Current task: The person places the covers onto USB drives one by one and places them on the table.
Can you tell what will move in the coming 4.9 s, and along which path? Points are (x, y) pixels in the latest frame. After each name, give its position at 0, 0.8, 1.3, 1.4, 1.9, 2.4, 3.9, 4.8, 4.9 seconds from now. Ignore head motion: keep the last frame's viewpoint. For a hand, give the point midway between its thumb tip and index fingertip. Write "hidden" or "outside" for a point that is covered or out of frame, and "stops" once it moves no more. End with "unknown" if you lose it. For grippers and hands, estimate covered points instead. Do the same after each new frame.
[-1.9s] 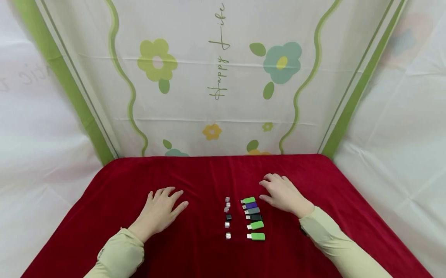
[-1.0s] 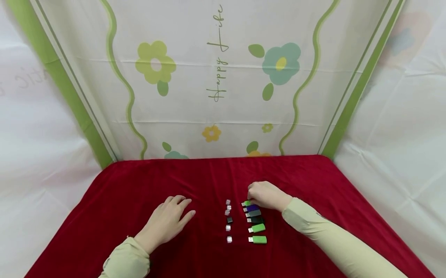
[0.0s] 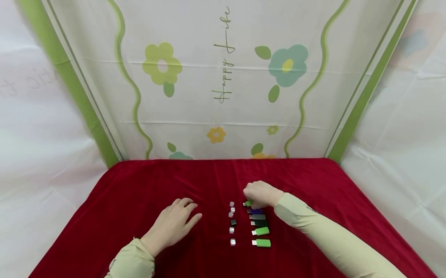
green USB drive: (249, 203) (254, 189) (254, 195) (254, 195) (253, 195) (254, 195) (252, 195) (247, 198) (247, 197)
clear USB cap: (232, 204) (232, 204) (232, 204) (232, 204) (232, 204) (232, 204) (223, 196) stops
left hand: (197, 214) (210, 206) (219, 200) (221, 200) (231, 202) (232, 206) (224, 203) stops
right hand: (254, 205) (255, 196) (255, 201) (255, 201) (254, 201) (254, 201) (252, 201) (247, 203) (248, 203)

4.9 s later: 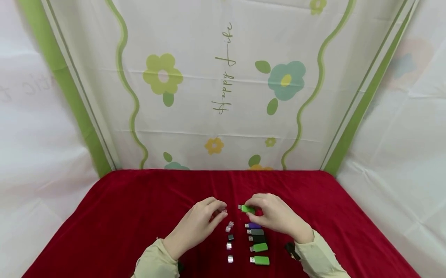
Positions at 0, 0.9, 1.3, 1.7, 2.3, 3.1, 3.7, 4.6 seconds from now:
green USB drive: (247, 209) (242, 214) (241, 218) (241, 220) (241, 215) stops
clear USB cap: (224, 211) (230, 213) (231, 216) (232, 219) (232, 214) stops
left hand: (226, 216) (231, 220) (232, 222) (234, 223) (233, 220) stops
right hand: (247, 215) (243, 220) (241, 224) (243, 225) (244, 220) stops

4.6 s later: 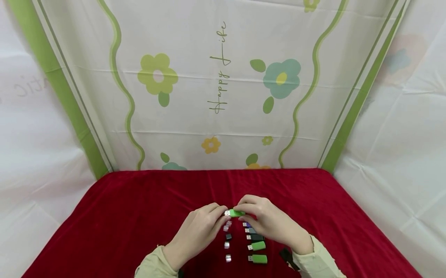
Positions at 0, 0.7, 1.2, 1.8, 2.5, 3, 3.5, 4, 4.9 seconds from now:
left hand: (228, 220) (227, 221) (227, 222) (223, 221) (222, 225) (221, 226) (221, 228) (220, 230) (221, 232)
right hand: (237, 220) (237, 220) (237, 224) (240, 217) (242, 215) (241, 217) (243, 215) (255, 220) (256, 223)

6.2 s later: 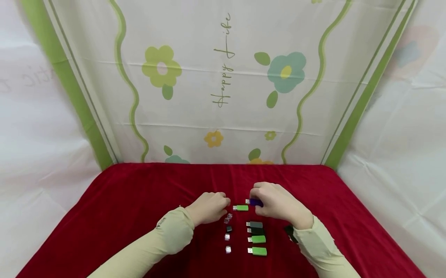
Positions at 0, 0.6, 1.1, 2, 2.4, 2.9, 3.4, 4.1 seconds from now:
purple USB drive: (254, 202) (253, 200) (252, 200) (251, 200) (251, 201) (248, 202) (242, 207) (241, 209)
clear USB cap: (229, 215) (230, 215) (230, 214) (230, 213) (228, 211) (225, 205) (219, 206) (219, 206)
right hand: (257, 207) (256, 205) (255, 205) (254, 206) (254, 206) (252, 207) (244, 210) (245, 213)

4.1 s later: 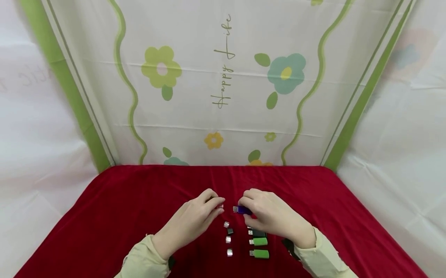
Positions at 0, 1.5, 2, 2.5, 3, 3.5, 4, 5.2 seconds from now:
clear USB cap: (221, 208) (226, 210) (226, 212) stops
left hand: (223, 210) (227, 215) stops

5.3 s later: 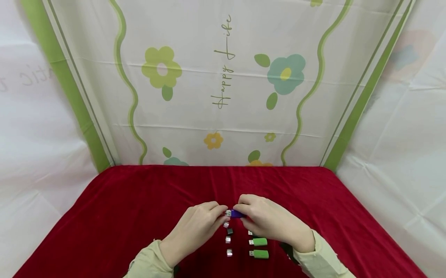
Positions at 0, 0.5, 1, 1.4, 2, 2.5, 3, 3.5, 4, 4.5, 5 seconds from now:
left hand: (226, 218) (225, 218) (225, 220) (225, 222) (224, 223) (219, 221) (217, 227) (217, 229) (217, 228) (217, 228) (218, 232)
right hand: (240, 218) (236, 214) (237, 215) (236, 219) (235, 221) (244, 211) (246, 214) (244, 216) (247, 215) (247, 217) (255, 223)

